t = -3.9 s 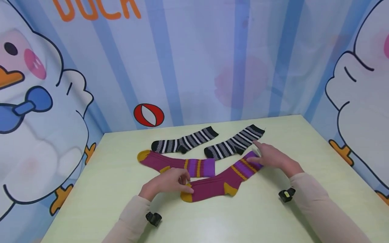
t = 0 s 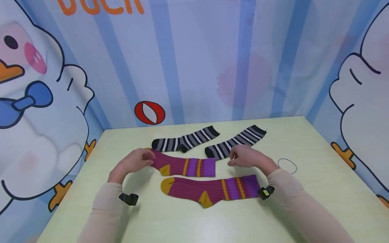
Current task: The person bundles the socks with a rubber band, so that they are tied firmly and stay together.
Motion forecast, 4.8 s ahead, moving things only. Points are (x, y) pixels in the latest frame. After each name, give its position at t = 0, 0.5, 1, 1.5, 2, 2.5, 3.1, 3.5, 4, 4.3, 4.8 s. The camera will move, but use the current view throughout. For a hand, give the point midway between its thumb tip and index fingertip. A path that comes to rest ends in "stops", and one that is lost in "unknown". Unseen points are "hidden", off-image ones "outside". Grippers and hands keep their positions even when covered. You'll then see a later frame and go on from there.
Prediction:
magenta, purple and yellow sock: (174, 165) (174, 165) (174, 165) (174, 165) (174, 165) (176, 165) (183, 163) (192, 163) (205, 165) (209, 173) (212, 185)
left hand: (157, 157) (144, 149) (144, 146) (147, 149) (145, 149) (146, 146) (151, 147) (156, 150) (167, 156) (170, 163) (172, 174)
right hand: (226, 159) (214, 158) (212, 158) (212, 159) (212, 158) (211, 151) (221, 152) (230, 149) (244, 149) (250, 153) (256, 166)

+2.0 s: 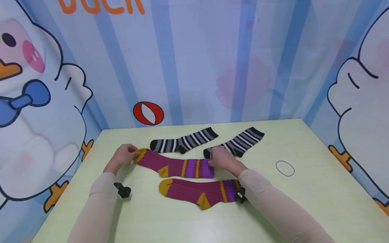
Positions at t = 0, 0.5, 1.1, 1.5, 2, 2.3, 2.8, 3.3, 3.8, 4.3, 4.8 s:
magenta, purple and yellow sock: (172, 166) (174, 166) (182, 164) (190, 164) (204, 166) (207, 174) (210, 186) (207, 190) stops
left hand: (143, 150) (145, 147) (149, 148) (154, 151) (165, 157) (168, 164) (170, 175) stops
right hand: (210, 160) (210, 153) (220, 153) (228, 151) (242, 151) (248, 155) (254, 168) (249, 174) (247, 178) (245, 178) (244, 177)

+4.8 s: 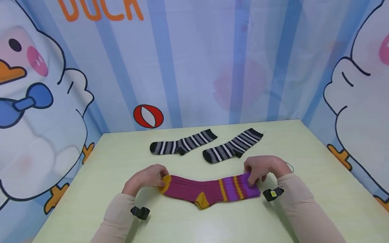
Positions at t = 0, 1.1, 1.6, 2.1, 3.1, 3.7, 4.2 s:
left hand: (169, 176) (172, 167) (183, 158) (199, 149) (205, 149) stops
right hand: (244, 176) (249, 163) (247, 145) (254, 132) (253, 134) stops

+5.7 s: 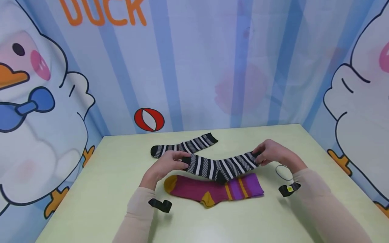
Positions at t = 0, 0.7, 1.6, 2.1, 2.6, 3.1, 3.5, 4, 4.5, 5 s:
black and white striped sock: (220, 169) (212, 186) stops
left hand: (190, 157) (180, 171) (180, 175) (180, 177) (178, 178) (178, 179) (179, 177) (176, 176) (176, 178) (174, 173)
right hand: (248, 155) (244, 173) (248, 180) (248, 180) (248, 182) (248, 182) (248, 182) (248, 182) (248, 182) (248, 174)

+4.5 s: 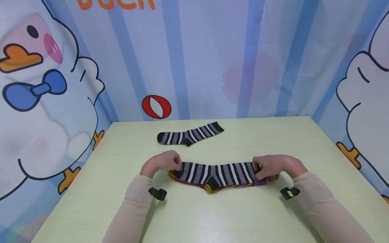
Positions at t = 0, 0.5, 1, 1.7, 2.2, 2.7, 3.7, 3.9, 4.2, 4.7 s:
left hand: (182, 165) (180, 160) (173, 153) (167, 139) (162, 137) (157, 134) (162, 134) stops
right hand: (252, 171) (253, 164) (245, 149) (219, 132) (215, 126) (218, 125) (218, 130) (213, 129) stops

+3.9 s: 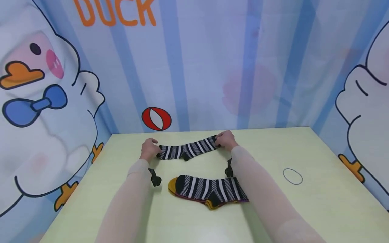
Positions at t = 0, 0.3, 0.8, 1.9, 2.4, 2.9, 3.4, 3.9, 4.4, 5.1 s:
black and white striped sock: (187, 151) (186, 151) (185, 151) (194, 152) (201, 153) (206, 152) (210, 160) (216, 171) (218, 187) (217, 188)
left hand: (162, 145) (162, 144) (163, 144) (170, 147) (176, 145) (179, 144) (181, 149) (187, 157) (189, 167) (187, 173)
right hand: (214, 140) (214, 139) (214, 138) (223, 140) (231, 140) (238, 139) (245, 141) (252, 154) (253, 165) (251, 174)

